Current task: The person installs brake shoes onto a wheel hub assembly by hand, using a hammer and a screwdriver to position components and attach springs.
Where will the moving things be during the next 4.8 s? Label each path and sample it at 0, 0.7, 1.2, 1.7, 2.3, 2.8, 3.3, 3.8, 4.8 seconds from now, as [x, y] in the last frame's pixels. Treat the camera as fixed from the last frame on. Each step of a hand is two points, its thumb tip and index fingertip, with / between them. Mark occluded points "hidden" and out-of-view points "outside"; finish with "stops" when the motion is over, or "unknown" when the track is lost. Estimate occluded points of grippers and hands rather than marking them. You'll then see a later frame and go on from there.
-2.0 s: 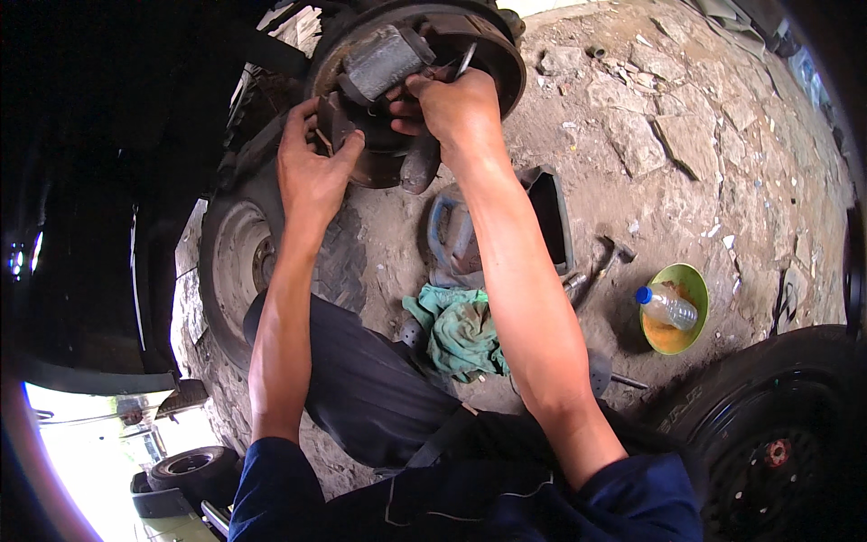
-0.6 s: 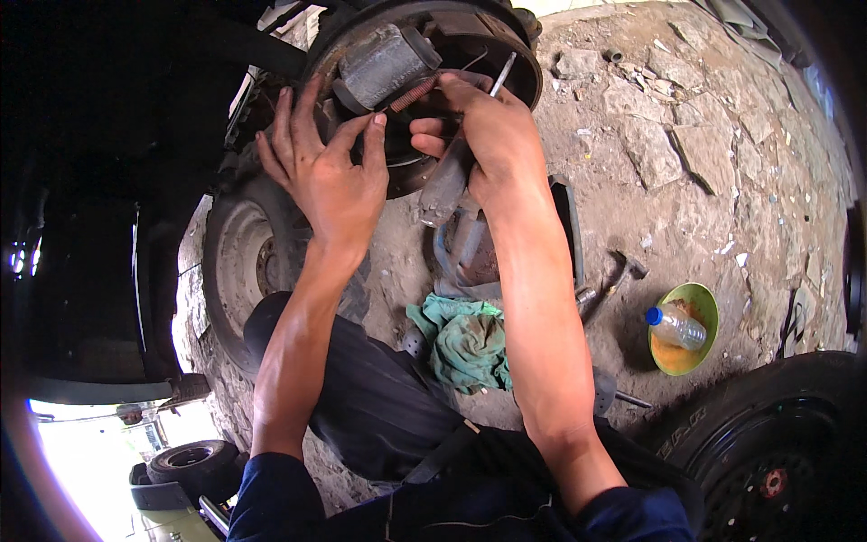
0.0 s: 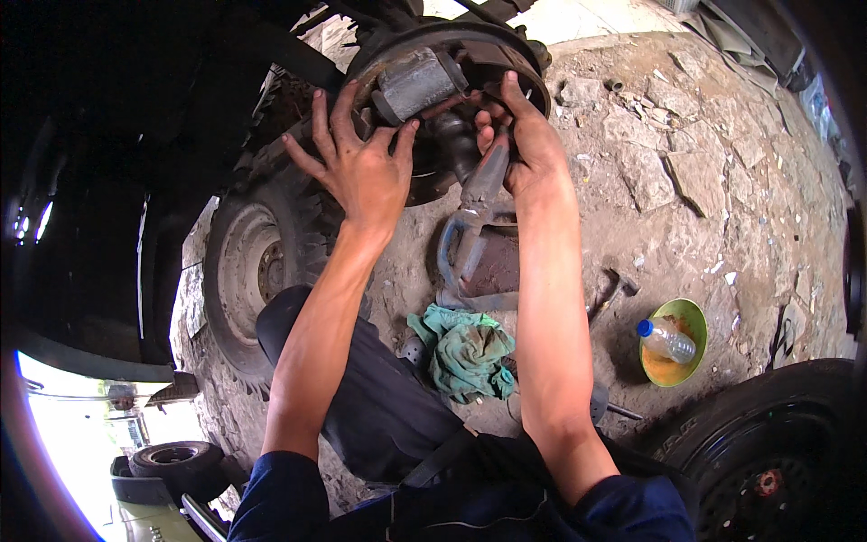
screwdriver with dark handle: [493, 160] [513, 161] [513, 163] [528, 151] [521, 121] [512, 111] [546, 183] [527, 205] [501, 184]
reddish brake return spring: [447, 106] [457, 116] [457, 104] [461, 102] [458, 102] [470, 122] [482, 143] [448, 164] [429, 155]
left hand: [415, 129]/[395, 137] [461, 140]/[480, 149] [439, 104]/[449, 99] [441, 101]/[456, 100] [442, 103]/[452, 97] [447, 101]/[456, 94] [465, 119]/[487, 133] [436, 151]/[454, 160] [403, 148]/[415, 142]
right hand: [507, 77]/[492, 86] [511, 84]/[501, 92] [510, 89]/[497, 99] [519, 84]/[514, 97] [507, 84]/[519, 88] [506, 83]/[516, 90] [544, 139]/[536, 147] [497, 186]/[498, 176] [461, 171]/[463, 168]

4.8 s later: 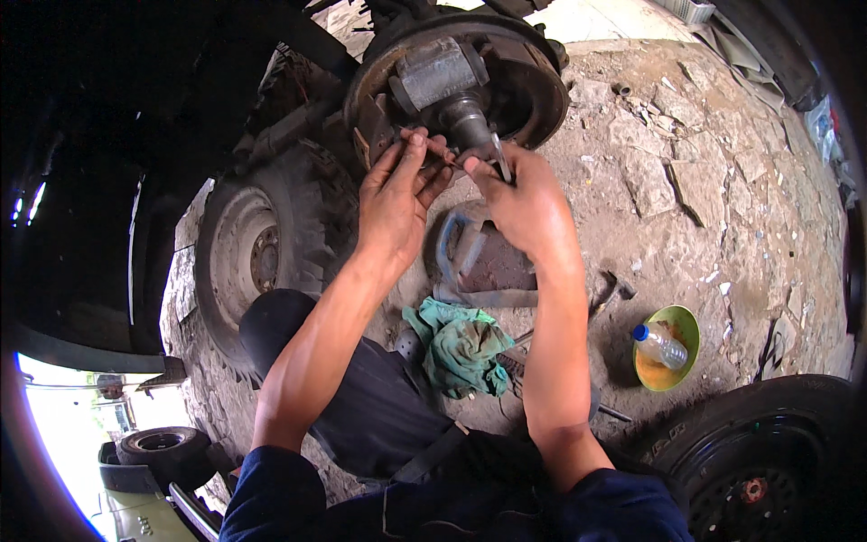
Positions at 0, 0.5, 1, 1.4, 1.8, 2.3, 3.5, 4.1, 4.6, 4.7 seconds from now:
screwdriver with dark handle: [511, 183] [531, 152] [529, 135] [525, 135] [526, 150] [556, 182] [514, 129] [506, 119] [501, 112] [503, 112]
reddish brake return spring: [439, 149] [435, 133] [439, 124] [436, 121] [446, 108] [458, 106] [443, 113] [426, 118] hidden hidden
left hand: [413, 140]/[425, 134] [414, 134]/[425, 129] [423, 126]/[428, 124] [424, 123]/[427, 121] [425, 113]/[435, 109] [430, 113]/[449, 107] [426, 111]/[442, 105] [448, 127]/[462, 140] [472, 81]/[519, 43] [471, 83]/[519, 49]
right hand: [471, 167]/[472, 164] [472, 133]/[472, 139] [473, 119]/[474, 126] [474, 106]/[480, 115] [488, 98]/[489, 111] [557, 113]/[540, 141] [498, 109]/[498, 117] [499, 113]/[504, 110] stops

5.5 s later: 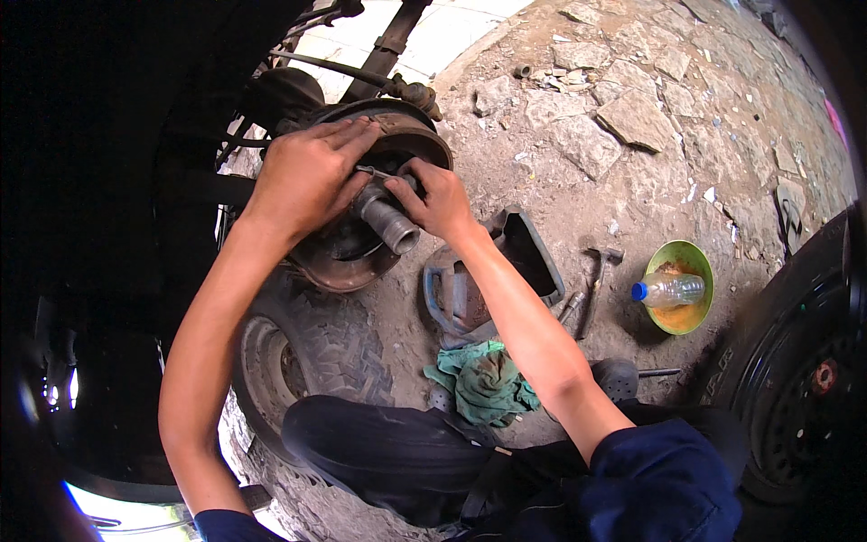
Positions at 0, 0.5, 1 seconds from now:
left hand: [356, 173]/[371, 126] [359, 192]/[361, 167] [353, 159]/[365, 133]

